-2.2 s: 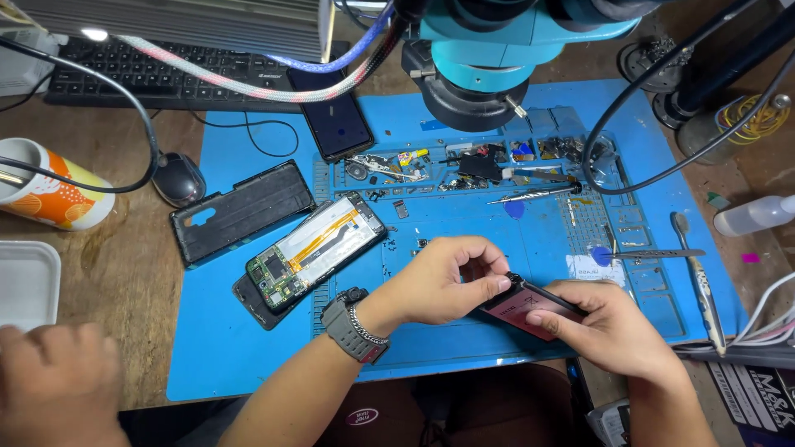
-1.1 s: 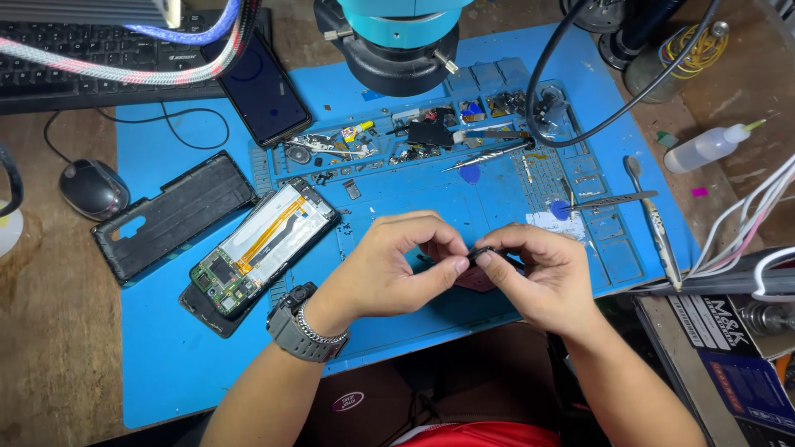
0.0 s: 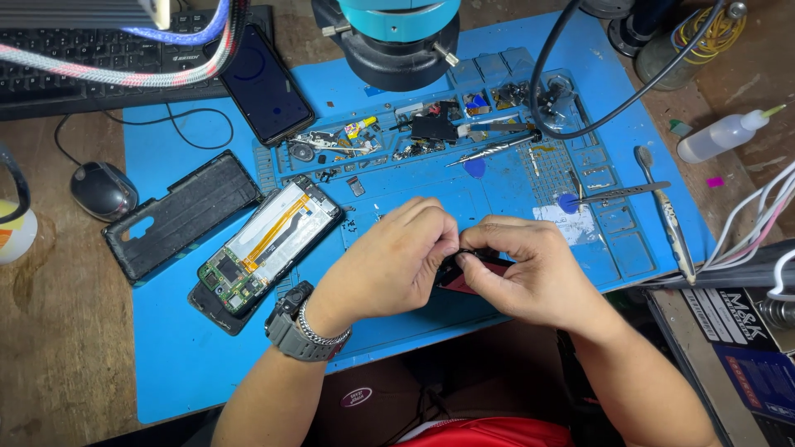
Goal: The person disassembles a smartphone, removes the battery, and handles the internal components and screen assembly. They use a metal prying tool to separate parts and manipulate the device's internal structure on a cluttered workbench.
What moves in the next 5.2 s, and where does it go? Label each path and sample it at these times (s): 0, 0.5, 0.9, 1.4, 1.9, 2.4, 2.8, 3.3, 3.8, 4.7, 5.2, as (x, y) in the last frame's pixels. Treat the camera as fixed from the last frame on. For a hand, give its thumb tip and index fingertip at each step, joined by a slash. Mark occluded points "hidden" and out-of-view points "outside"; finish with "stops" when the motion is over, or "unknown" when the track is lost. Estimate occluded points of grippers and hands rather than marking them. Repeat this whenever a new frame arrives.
flat pink and silver phone battery: (475, 273) (482, 262) (483, 261) (503, 266) (496, 269) (491, 262) (499, 274) (496, 271) (489, 272) (472, 236) (511, 214)
left hand: (452, 240)/(444, 253) (462, 233)/(467, 242) (460, 236)/(463, 250) (458, 227)/(460, 235) (471, 256)/(469, 260) (459, 237)/(459, 249) (460, 238)/(463, 250) (463, 243)/(465, 257) (466, 271)/(463, 281) (473, 277)/(467, 283) (479, 265)/(485, 225)
right hand: (459, 252)/(450, 257) (481, 237)/(468, 241) (474, 244)/(461, 248) (499, 239)/(491, 246) (491, 243)/(488, 242) (483, 254)/(476, 246) (487, 259)/(479, 250) (496, 262)/(486, 258) (503, 279)/(489, 274) (503, 276)/(488, 268) (531, 247)/(521, 248)

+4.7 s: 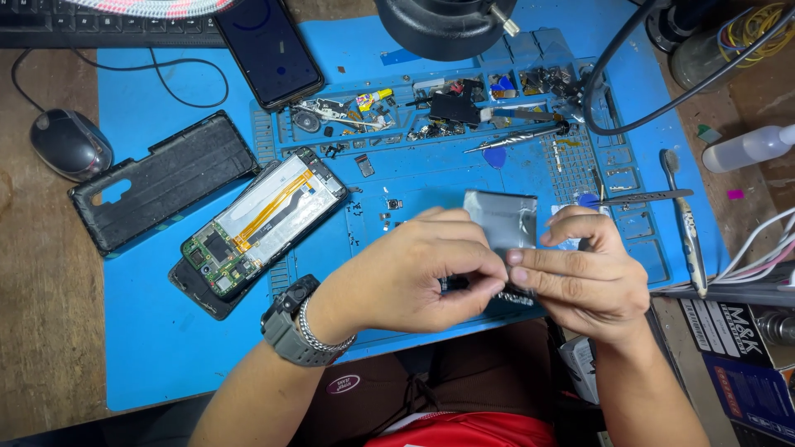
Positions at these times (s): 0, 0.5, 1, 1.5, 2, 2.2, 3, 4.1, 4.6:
flat pink and silver phone battery: (502, 238) (546, 217) (525, 203) (527, 195) (534, 191) (550, 188) (549, 178) (526, 174) (523, 179)
left hand: (504, 286)/(497, 293) (507, 271)/(519, 228) (507, 247)/(505, 235) (513, 252)/(513, 237) (505, 256)/(515, 239) (507, 257)/(509, 229) (505, 244)/(505, 245) (495, 236)/(494, 237) (491, 239)/(489, 240)
right hand: (528, 283)/(514, 274) (560, 253)/(552, 254) (520, 260)/(531, 240) (543, 248)/(535, 250) (543, 249)/(539, 254) (547, 250)/(543, 253) (525, 242)/(526, 244) (511, 229)/(515, 230) (503, 235)/(509, 239)

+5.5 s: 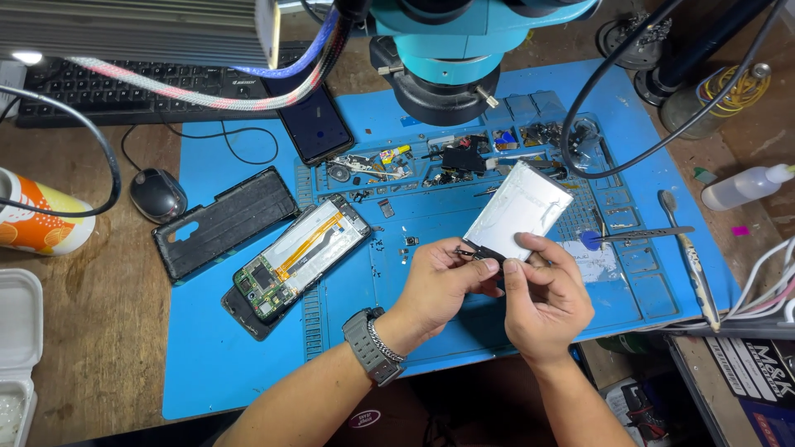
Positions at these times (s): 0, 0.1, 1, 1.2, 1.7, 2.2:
flat pink and silver phone battery: (518, 214) (515, 213) (476, 236) (468, 242) stops
left hand: (504, 263)/(499, 264) (498, 262)/(495, 264) (468, 275)/(465, 263) (465, 280)/(464, 278) (469, 281)/(465, 280) (465, 274)/(465, 275)
right hand: (511, 260)/(515, 262) (511, 257)/(514, 260) (493, 267)/(492, 267) (495, 270)/(492, 273) (493, 265)/(493, 271) (493, 264)/(491, 265)

